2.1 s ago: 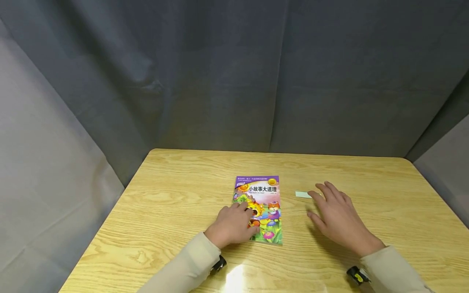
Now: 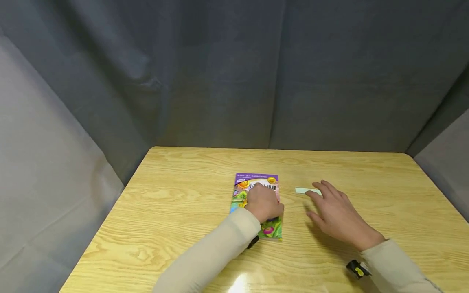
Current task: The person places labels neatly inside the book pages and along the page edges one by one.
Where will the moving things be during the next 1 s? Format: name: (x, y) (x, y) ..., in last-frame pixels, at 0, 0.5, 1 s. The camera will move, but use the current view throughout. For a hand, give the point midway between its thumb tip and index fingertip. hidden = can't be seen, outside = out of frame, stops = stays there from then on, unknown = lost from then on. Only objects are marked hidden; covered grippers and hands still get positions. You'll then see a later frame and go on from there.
left hand: (279, 207) (279, 203) (271, 197)
right hand: (312, 201) (301, 203) (287, 207)

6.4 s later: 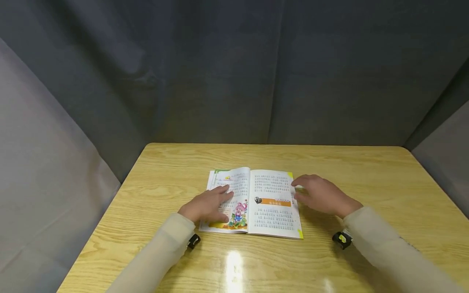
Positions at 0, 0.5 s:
right hand: (298, 190) (314, 179)

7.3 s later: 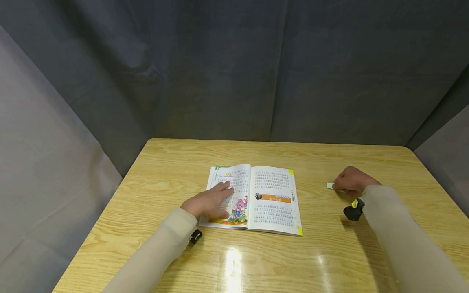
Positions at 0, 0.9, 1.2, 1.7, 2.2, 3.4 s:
right hand: (336, 187) (338, 188) (337, 188) (338, 188) (337, 188) (306, 174)

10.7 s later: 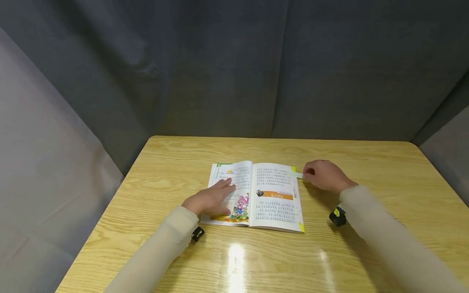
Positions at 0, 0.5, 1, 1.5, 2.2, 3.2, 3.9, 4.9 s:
right hand: (308, 175) (340, 177) (353, 180) (344, 182) stops

